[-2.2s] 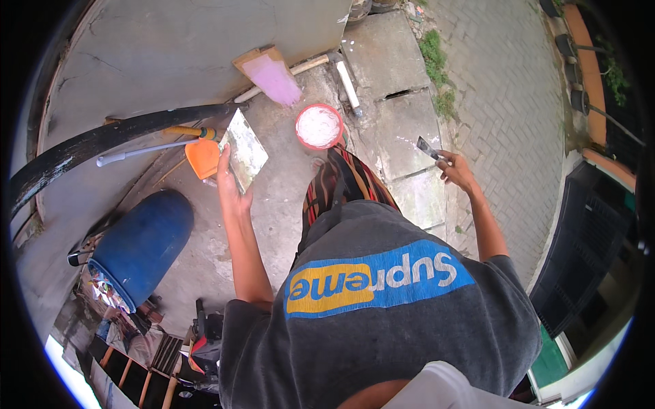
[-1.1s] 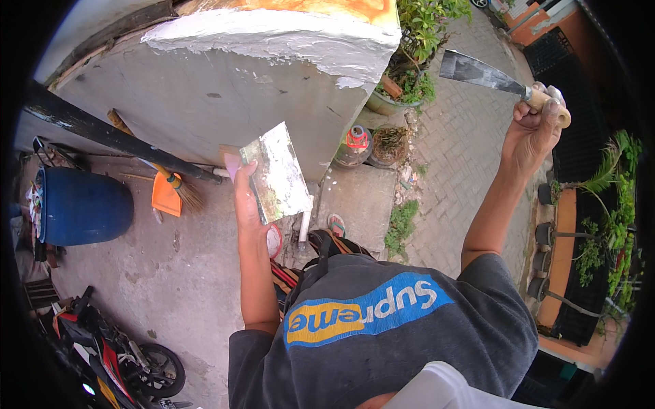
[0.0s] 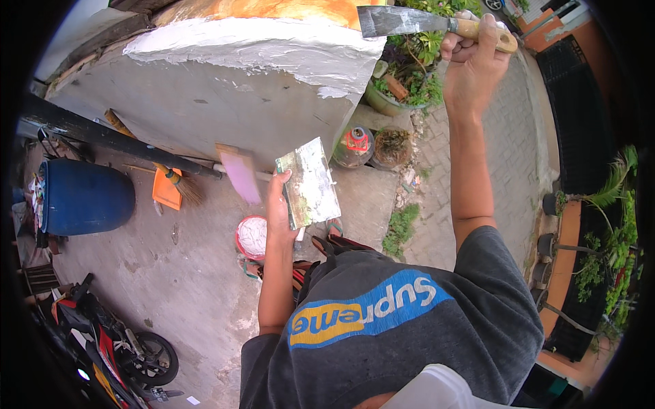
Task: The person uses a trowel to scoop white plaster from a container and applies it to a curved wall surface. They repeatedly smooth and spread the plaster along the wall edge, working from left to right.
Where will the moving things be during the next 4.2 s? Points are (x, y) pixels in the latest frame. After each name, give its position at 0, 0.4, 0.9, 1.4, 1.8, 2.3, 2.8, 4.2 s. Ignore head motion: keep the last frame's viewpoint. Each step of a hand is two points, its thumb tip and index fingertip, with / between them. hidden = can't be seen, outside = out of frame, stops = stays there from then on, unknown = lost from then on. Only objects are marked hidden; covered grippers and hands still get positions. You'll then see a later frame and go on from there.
putty knife with wooden handle: (438, 24) (459, 20) (457, 19) (458, 17) (453, 19) (459, 23) (451, 22) (437, 24)
plaster-stained rectangular scraper plate: (308, 184) (320, 169) (322, 163) (322, 161) (323, 153) (323, 151) (328, 150) (322, 146)
left hand: (287, 171)/(306, 158) (301, 157)/(314, 145) (304, 152)/(321, 140) (302, 150)/(322, 140) (302, 139)/(317, 131) (304, 139)/(318, 131) (309, 137)/(322, 130) (303, 133)/(317, 129)
right hand: (491, 24)/(477, 26) (510, 24)/(493, 23) (509, 24)/(491, 24) (512, 28)/(489, 24) (507, 28)/(486, 27) (510, 33)/(489, 31) (504, 30)/(485, 27) (493, 31)/(478, 29)

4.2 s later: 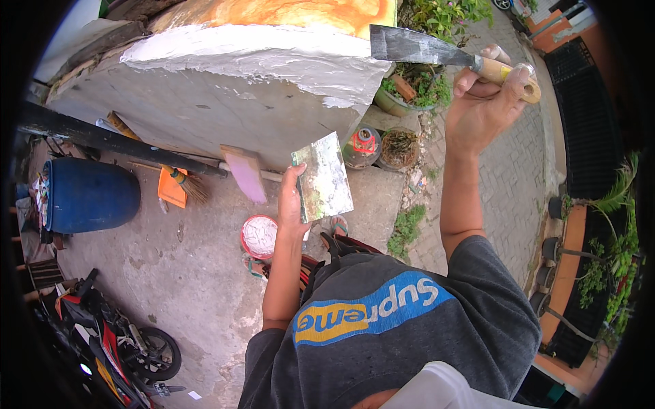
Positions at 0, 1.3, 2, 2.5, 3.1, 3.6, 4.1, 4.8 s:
putty knife with wooden handle: (456, 57) (409, 84) (441, 87) (424, 85) (440, 82) (469, 75) (461, 57) (462, 76)
plaster-stained rectangular scraper plate: (322, 178) (324, 169) (330, 166) (329, 170) (336, 163) (341, 154) (338, 154) (341, 144)
left hand: (302, 166)/(318, 158) (304, 157)/(322, 149) (311, 153)/(326, 147) (310, 157)/(325, 150) (318, 149)/(333, 143) (324, 140)/(338, 136) (320, 141)/(335, 135) (324, 131)/(338, 127)
right hand: (525, 75)/(505, 66) (460, 120)/(487, 99) (488, 127)/(511, 113) (477, 122)/(498, 104) (495, 118)/(508, 101) (527, 100)/(514, 80) (520, 74)/(500, 57) (524, 108)/(510, 82)

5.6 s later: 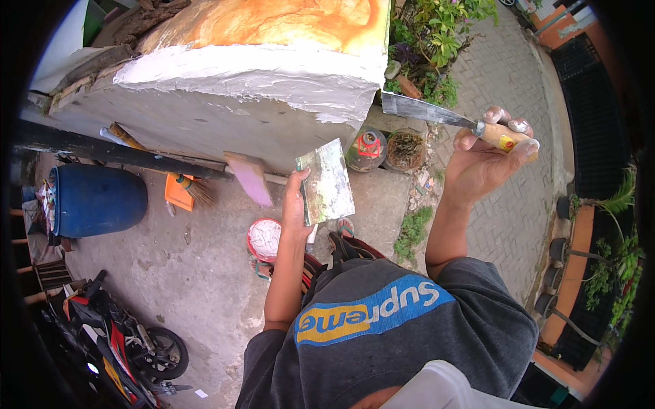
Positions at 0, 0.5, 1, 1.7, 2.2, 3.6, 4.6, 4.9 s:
putty knife with wooden handle: (461, 122) (461, 97) (438, 82) (437, 61) (431, 71) (502, 58) (514, 34) (501, 36)
plaster-stained rectangular scraper plate: (325, 183) (321, 187) hidden hidden (318, 182) (391, 171) (372, 176) (367, 178)
right hand: (533, 149)/(512, 121) (546, 97)/(513, 67) (514, 63)/(480, 48) (524, 43)/(485, 23) (510, 51)/(472, 40) (541, 29)/(514, 29) (565, 36)/(549, 33) (551, 40)/(537, 37)

